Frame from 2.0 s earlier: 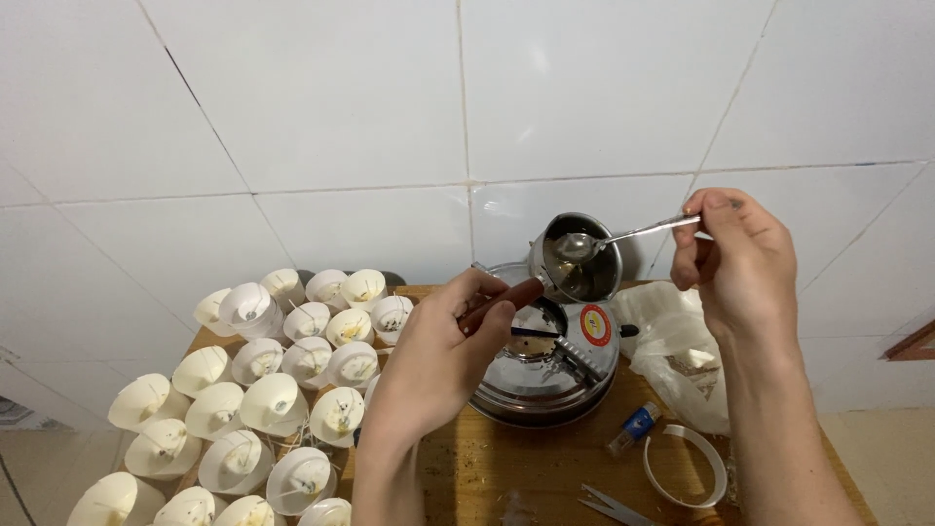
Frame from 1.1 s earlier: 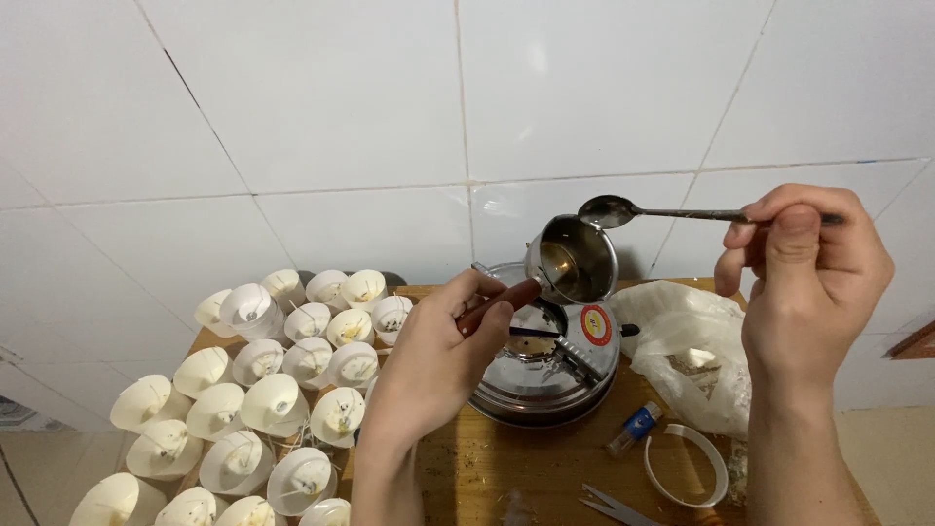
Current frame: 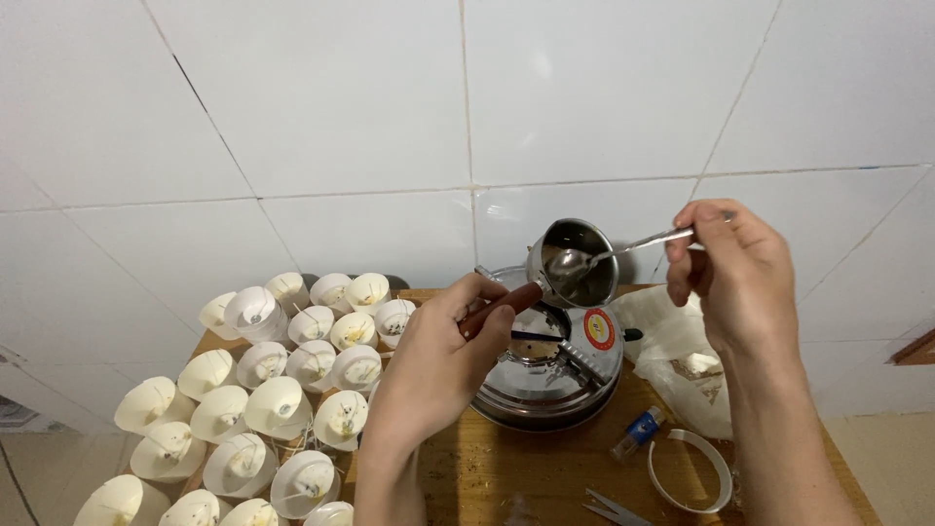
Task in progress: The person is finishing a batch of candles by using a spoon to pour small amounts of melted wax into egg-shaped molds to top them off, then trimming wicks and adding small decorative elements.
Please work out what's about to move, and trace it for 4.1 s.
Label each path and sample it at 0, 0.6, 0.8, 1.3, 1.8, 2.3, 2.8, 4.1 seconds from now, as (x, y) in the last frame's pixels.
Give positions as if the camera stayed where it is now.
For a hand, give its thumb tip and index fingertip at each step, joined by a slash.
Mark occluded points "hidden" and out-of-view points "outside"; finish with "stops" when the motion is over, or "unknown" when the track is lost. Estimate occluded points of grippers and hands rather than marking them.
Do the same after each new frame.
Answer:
small steel pot with wooden handle: (573, 264) (574, 265) (572, 265) (575, 264) (573, 258) (584, 256) (574, 251) (551, 448)
metal spoon: (631, 247) (659, 235) (644, 262) (657, 236) (635, 263) (664, 230) (641, 256) (556, 403)
left hand: (506, 310)/(514, 323) (509, 311)/(520, 317) (508, 312)/(516, 321) (508, 311)/(517, 320) (507, 311)/(517, 321) (512, 307)/(522, 318) (511, 305)/(517, 318) outside
right hand: (700, 208)/(682, 226) (736, 219)/(706, 235) (702, 227)/(676, 250) (737, 200)/(709, 226) (695, 226)/(675, 244) (755, 197)/(726, 216) (699, 219)/(680, 240) (553, 363)/(549, 382)

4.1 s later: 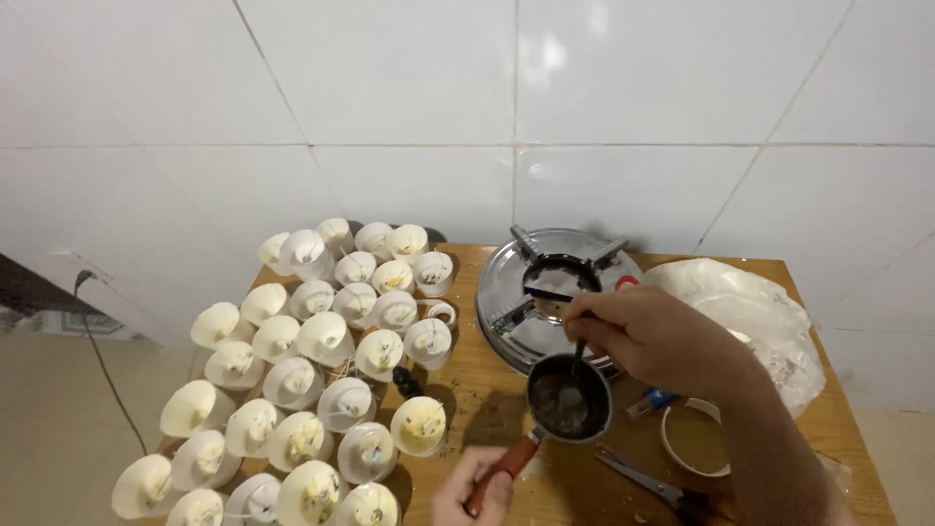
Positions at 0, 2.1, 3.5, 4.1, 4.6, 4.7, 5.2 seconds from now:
small steel pot with wooden handle: (568, 399) hidden (499, 406) stops
metal spoon: (577, 359) (524, 431) stops
right hand: (577, 322)/(571, 339) (318, 262)/(319, 254) outside outside outside outside outside

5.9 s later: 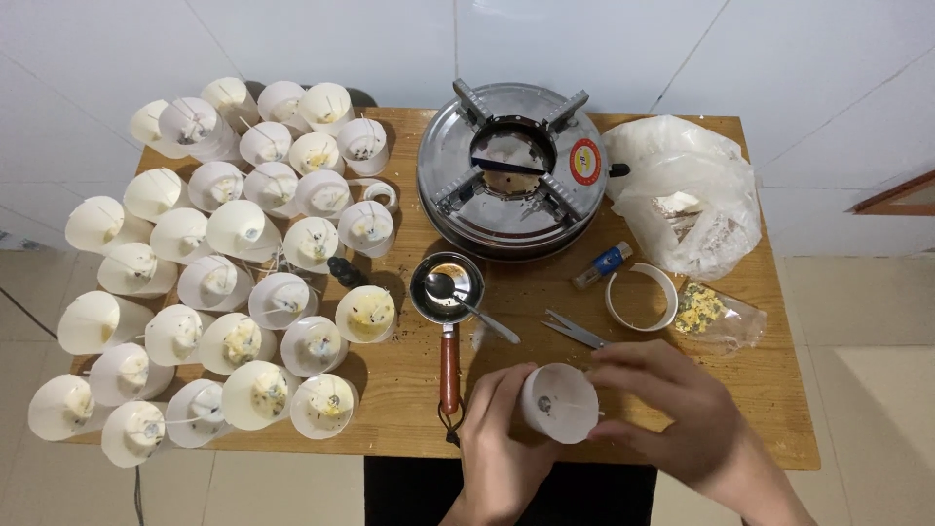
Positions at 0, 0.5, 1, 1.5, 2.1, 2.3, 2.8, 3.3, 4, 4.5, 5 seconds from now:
small steel pot with wooden handle: (447, 288) (447, 288) (445, 283) (455, 290) (484, 324) (487, 331) (492, 341) (497, 343) (494, 340) (491, 338) (492, 331)
metal spoon: (473, 310) (473, 310) (472, 306) (486, 295) (528, 354) (533, 365) (543, 382) (548, 377) (543, 376) (542, 366) (542, 344)
white cup mold with wick: (560, 403) (552, 391) (536, 377) stops
left hand: (581, 422)/(532, 370) (542, 435)/(477, 363) (459, 376)/(462, 360) (472, 400)/(479, 374) (482, 446)/(486, 416) (481, 456)/(485, 427) (482, 469)/(487, 434) (484, 472)/(492, 443) (483, 466)/(489, 436) (479, 459)/(485, 424) (481, 453)/(488, 427)
right hand: (588, 426)/(590, 380) (580, 386)/(570, 364) (559, 361)/(561, 330) (501, 311)/(499, 297) (572, 371)/(558, 367) (577, 392)/(565, 388) (595, 410)/(577, 413) (595, 404)/(574, 411) (584, 401)/(567, 405) (594, 389)/(576, 391) (587, 376)/(574, 370)

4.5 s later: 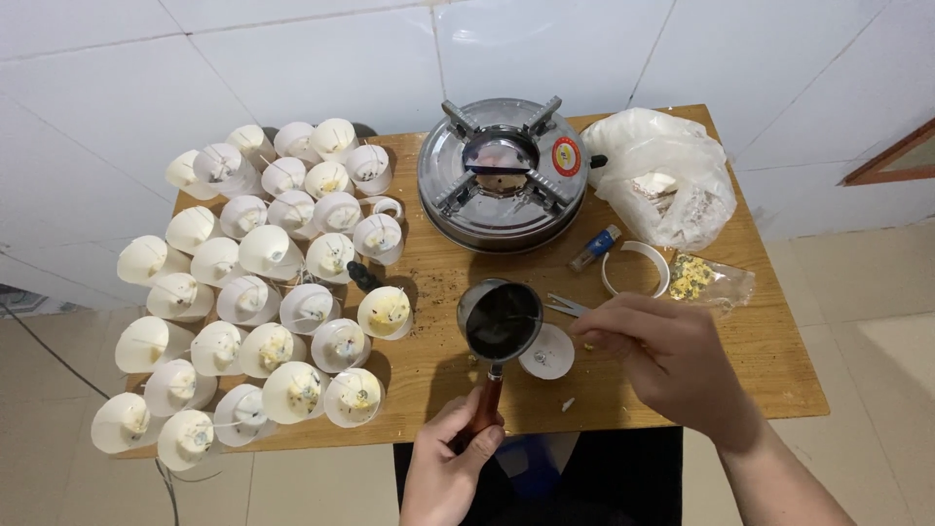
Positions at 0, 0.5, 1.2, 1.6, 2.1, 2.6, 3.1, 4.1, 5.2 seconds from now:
small steel pot with wooden handle: (501, 320) (501, 312) (498, 310) (505, 319) (512, 326) (523, 322) (524, 322) (524, 322) (534, 323)
metal spoon: (545, 323) (542, 302) (543, 296) (560, 310) (573, 330) (586, 328) stops
right hand: (590, 330)/(574, 334) (582, 320)/(570, 316) (590, 312)/(579, 309) (610, 332)/(597, 328) (612, 348)/(598, 344) (622, 344)/(605, 339) (621, 344)/(605, 339) (630, 345)/(614, 339) (630, 342)/(614, 337)

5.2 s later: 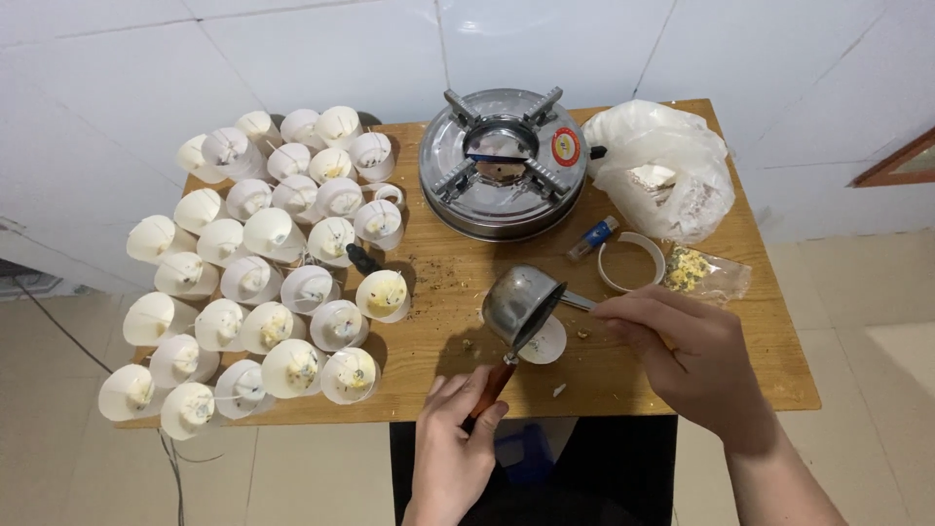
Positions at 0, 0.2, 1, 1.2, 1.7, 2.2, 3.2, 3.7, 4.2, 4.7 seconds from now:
small steel pot with wooden handle: (523, 304) (524, 304) (523, 305) (523, 302) (530, 305) (530, 305) (529, 305) (529, 305) (541, 306) (550, 301)
metal spoon: (573, 304) (573, 305) (574, 306) (574, 306) (578, 309) (577, 308) (577, 309) (578, 307) (590, 312) (602, 313)
left hand: (499, 404)/(498, 369) (500, 404)/(497, 371) (498, 403)/(497, 370) (498, 400)/(495, 367) (500, 402)/(500, 372) (500, 402)/(500, 370) (500, 404)/(500, 372) (499, 404)/(498, 373) (493, 395)/(500, 364) (493, 386)/(499, 352)
right hand: (611, 320)/(596, 314) (610, 321)/(596, 315) (613, 319)/(598, 313) (616, 318)/(598, 314) (619, 321)/(601, 319) (616, 319)/(598, 317) (620, 319)/(598, 318) (623, 318)/(600, 316) (631, 322)/(611, 317) (638, 318)/(618, 315)

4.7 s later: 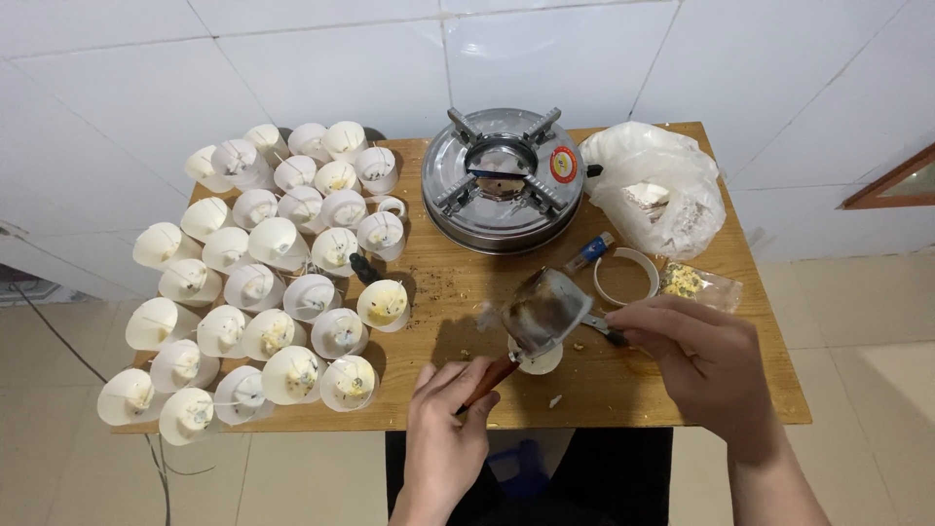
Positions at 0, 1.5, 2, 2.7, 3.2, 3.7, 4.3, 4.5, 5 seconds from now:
small steel pot with wooden handle: (546, 310) (481, 293) (459, 289) (456, 279) (462, 272) stops
metal spoon: (596, 321) (508, 307) (490, 298) stops
small yellow dried flower: (577, 348) (577, 348) (577, 348) (577, 348) (577, 348) (577, 348) (579, 346) (588, 355) (581, 384)
left hand: (490, 393)/(496, 360) (474, 376)/(487, 383) (459, 366)/(473, 371) (454, 355)/(444, 337) (461, 348)/(430, 342) (538, 399)/(518, 390) (606, 423)/(598, 416) (592, 402)/(587, 395) (578, 376)/(577, 367)
right hand: (631, 327)/(611, 323) (586, 350)/(588, 295) (620, 345)/(616, 306) (640, 347)/(634, 316) (650, 336)/(648, 314) (679, 336)/(679, 320) (583, 343)/(579, 335) (588, 353)/(586, 352) (579, 384)/(582, 386)

